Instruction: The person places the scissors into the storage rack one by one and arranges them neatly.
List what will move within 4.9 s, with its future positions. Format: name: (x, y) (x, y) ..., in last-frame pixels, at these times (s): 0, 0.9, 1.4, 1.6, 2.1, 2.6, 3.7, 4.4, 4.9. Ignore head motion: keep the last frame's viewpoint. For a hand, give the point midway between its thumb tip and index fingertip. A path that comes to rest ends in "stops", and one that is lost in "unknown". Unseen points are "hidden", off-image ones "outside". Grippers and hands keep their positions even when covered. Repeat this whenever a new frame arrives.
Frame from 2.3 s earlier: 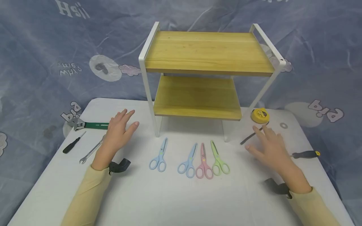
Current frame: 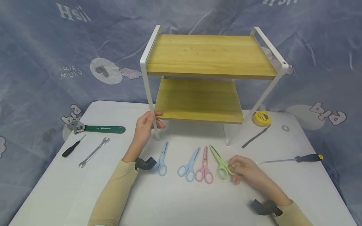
green scissors: (221, 163) (224, 159) (204, 114) (190, 90) (169, 55) stops
right hand: (233, 169) (230, 168) (211, 131) (197, 106) (174, 62) (169, 62) (201, 100) (224, 161) (218, 174)

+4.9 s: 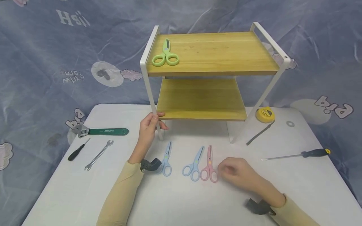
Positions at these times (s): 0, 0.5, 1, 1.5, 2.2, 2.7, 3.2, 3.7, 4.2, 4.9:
pink scissors: (209, 166) (209, 166) (210, 165) (212, 165) (216, 164) (218, 166) (216, 168) (215, 170) (215, 168) (231, 118)
right hand: (223, 173) (222, 182) (220, 183) (221, 182) (227, 170) (226, 171) (224, 179) (222, 183) (220, 182) (237, 143)

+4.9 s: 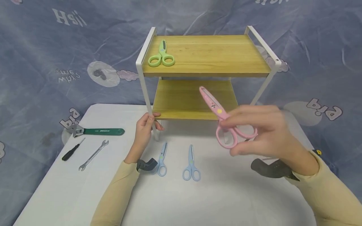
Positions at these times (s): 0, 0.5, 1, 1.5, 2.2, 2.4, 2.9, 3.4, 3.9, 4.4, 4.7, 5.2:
pink scissors: (224, 117) (195, 49) (184, 53) stops
right hand: (230, 141) (191, 66) (181, 62) (181, 61) (217, 103) (219, 131) (214, 158) (205, 166) (200, 174) (198, 178) (200, 179) (205, 183)

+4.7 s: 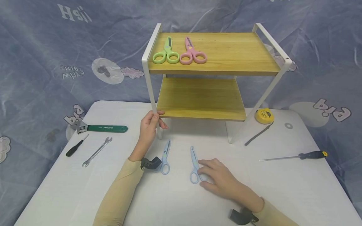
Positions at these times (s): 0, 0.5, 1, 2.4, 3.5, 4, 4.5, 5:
blue scissors: (196, 166) (197, 167) (199, 165) (199, 167) (197, 168) (218, 159) (258, 56) (223, 51)
right hand: (203, 179) (208, 183) (209, 178) (205, 179) (202, 180) (228, 165) (272, 65) (228, 53)

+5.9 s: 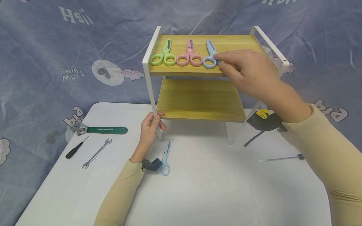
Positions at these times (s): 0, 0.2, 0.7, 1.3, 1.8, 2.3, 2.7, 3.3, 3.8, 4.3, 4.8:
blue scissors: (165, 160) (165, 160) (165, 160) (165, 160) (165, 160) (165, 160) (164, 159) (164, 159) (170, 161) (175, 162) (176, 161)
right hand: (221, 60) (221, 60) (227, 74) (220, 124) (185, 150) (173, 165) (171, 171) (170, 177) (181, 176) (184, 175) (187, 173)

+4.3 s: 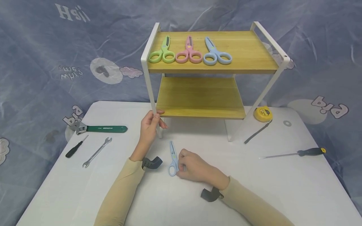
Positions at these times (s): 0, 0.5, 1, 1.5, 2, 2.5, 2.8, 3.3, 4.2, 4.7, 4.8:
blue scissors: (175, 160) (176, 159) (181, 154) (180, 154) (179, 152) (181, 154) (179, 157) (179, 159) (182, 162) (188, 162) (194, 162)
right hand: (184, 173) (187, 171) (190, 163) (184, 165) (185, 162) (187, 156) (186, 162) (186, 163) (189, 169) (196, 167) (202, 168)

